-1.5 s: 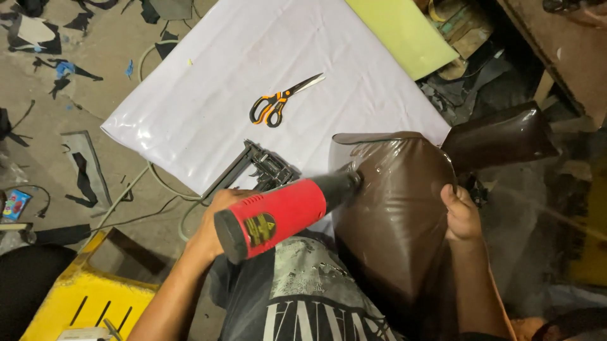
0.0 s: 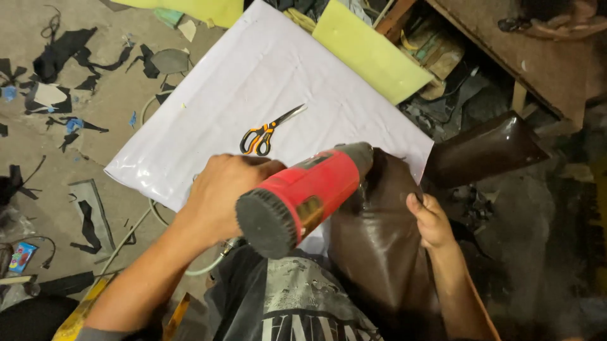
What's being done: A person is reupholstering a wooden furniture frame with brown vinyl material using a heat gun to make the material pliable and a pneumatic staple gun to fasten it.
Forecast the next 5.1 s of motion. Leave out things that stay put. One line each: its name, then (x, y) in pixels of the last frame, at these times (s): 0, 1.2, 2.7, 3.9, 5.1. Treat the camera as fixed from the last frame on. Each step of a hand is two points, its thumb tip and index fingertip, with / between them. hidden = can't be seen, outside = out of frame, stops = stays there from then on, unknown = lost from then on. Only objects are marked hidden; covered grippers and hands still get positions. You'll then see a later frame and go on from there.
red heat gun: (305, 194) (258, 183) (301, 199) (191, 130) (189, 128)
wooden frame covered in brown vinyl: (381, 237) (380, 238) (363, 257) (362, 237) (370, 233)
left hand: (278, 197)/(267, 194) (261, 210)/(249, 202) (254, 194)/(252, 205) (199, 159)/(177, 138) (363, 148)/(356, 157)
right hand: (413, 196)/(407, 209) (413, 197)/(404, 209) (362, 212)/(378, 230) (372, 199)/(381, 193) (369, 161)/(374, 180)

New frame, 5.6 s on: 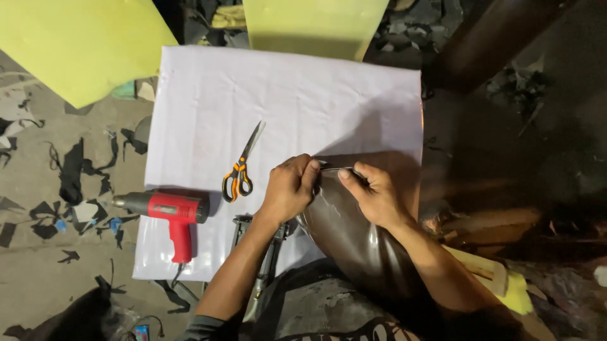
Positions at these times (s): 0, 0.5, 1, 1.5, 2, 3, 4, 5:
pneumatic staple gun: (261, 244) (261, 244) (261, 244) (261, 244) (261, 244) (262, 331) (280, 298) (256, 267)
wooden frame covered in brown vinyl: (365, 237) (359, 230) (361, 234) (356, 241) (371, 244) (395, 238) (404, 244) (397, 248)
left hand: (315, 160)/(313, 175) (325, 155)/(320, 160) (325, 161)/(327, 167) (305, 168)/(309, 169) (253, 211)/(257, 217) outside (277, 325)/(273, 323) (317, 270)/(310, 243)
right hand: (341, 171)/(349, 187) (336, 167)/(347, 179) (328, 156)/(331, 167) (323, 182)/(326, 189) (276, 231)/(286, 246) (294, 273)/(310, 280) (294, 267)/(307, 275) (369, 308)/(370, 281)

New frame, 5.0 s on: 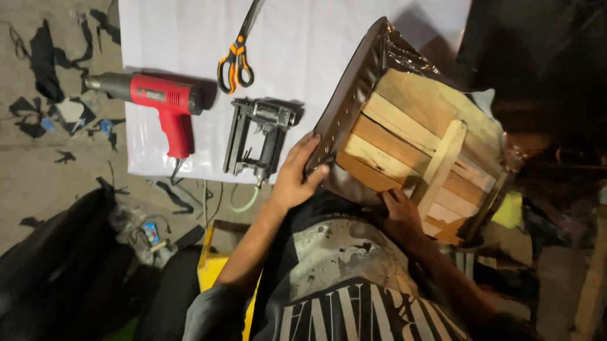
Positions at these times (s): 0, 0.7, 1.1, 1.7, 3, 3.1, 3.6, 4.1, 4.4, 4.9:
wooden frame covered in brown vinyl: (417, 152) (426, 191) (446, 166) (429, 165) (416, 156) (415, 150) (406, 136) (411, 135) (412, 135) (415, 143)
left hand: (326, 169)/(320, 139) (366, 77)/(380, 62) (365, 32)/(362, 61) (414, 70)/(413, 67) (427, 64)/(412, 53) (427, 33)/(413, 33) (324, 41)/(342, 33) (354, 35)/(369, 35) (368, 34)/(378, 29) (381, 29)/(367, 51)
right hand: (374, 213)/(378, 188) (452, 161)/(471, 189) (434, 122)/(445, 103) (425, 94)/(437, 97) (412, 88)/(417, 116) (421, 87)/(427, 104) (443, 82)/(442, 99) (441, 83)/(440, 95) (443, 85)/(440, 95) (446, 86)/(443, 85)

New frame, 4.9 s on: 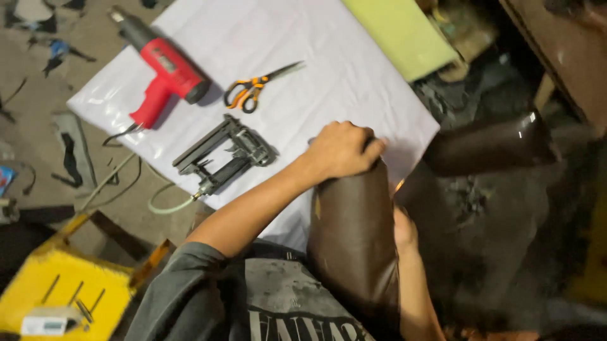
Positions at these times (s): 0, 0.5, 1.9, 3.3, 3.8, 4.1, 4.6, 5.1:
pneumatic staple gun: (225, 156) (225, 156) (238, 205) (238, 202) (228, 188) (243, 188) (226, 195) (249, 150)
wooden frame covered in brown vinyl: (356, 237) (358, 241) (315, 260) (326, 262) (327, 263) (327, 265) stops
left hand: (385, 143)/(365, 151) (319, 123)/(312, 116) (216, 232)/(207, 233) (205, 226)/(203, 225) (193, 205)/(195, 200) (199, 209)/(197, 217) (188, 212)/(175, 209) (222, 166)/(207, 152)
right hand: (389, 210)/(386, 208) (389, 199)/(388, 208) (226, 221)/(228, 236) (252, 219)/(249, 234) (247, 214)/(246, 233) (249, 217)/(247, 239) (249, 215)/(247, 238) (246, 219)/(254, 231)

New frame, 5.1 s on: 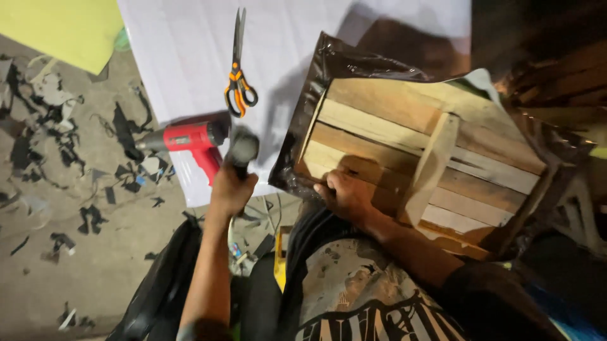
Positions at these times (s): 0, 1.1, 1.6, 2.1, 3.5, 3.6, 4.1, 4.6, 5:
pneumatic staple gun: (242, 153) (285, 127) stops
wooden frame covered in brown vinyl: (432, 156) (423, 142) (467, 99) (475, 60) (491, 50) (504, 47) (468, 57) (465, 21) (464, 14)
left hand: (254, 173)/(242, 171) (306, 153)/(288, 140) outside/(222, 15) outside (598, 26)/(589, 21) outside/(600, 13) (595, 6)/(549, 9) (238, 153)/(214, 151) (220, 155)/(197, 157)
right hand: (315, 186)/(330, 188) (561, 220)/(549, 221) outside outside (601, 58)/outside (604, 49)/outside (597, 61)/outside outside/(596, 44) outside

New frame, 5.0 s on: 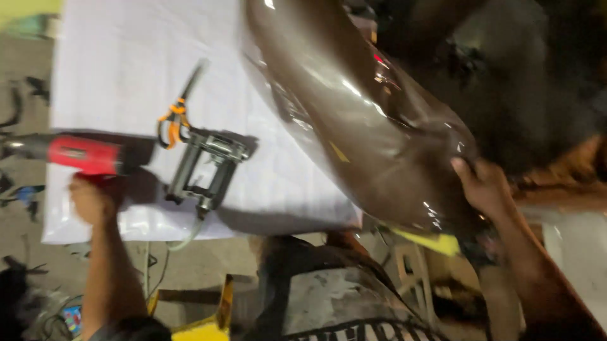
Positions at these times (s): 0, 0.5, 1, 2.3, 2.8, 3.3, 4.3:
red heat gun: (83, 155) (216, 282) outside outside outside outside outside
wooden frame covered in brown vinyl: (365, 123) (373, 128) (392, 157) (390, 161) (386, 168) (375, 176) (370, 174)
left hand: (110, 182)/(76, 177) (196, 301)/(185, 316) (400, 326)/outside (397, 334)/outside outside/(408, 339) outside outside
right hand: (455, 163)/(465, 173) (432, 164)/(448, 156) (434, 160)/(469, 165) (432, 161)/(463, 169) (421, 171)/(455, 176) (401, 191)/(443, 192) (412, 188)/(453, 178)

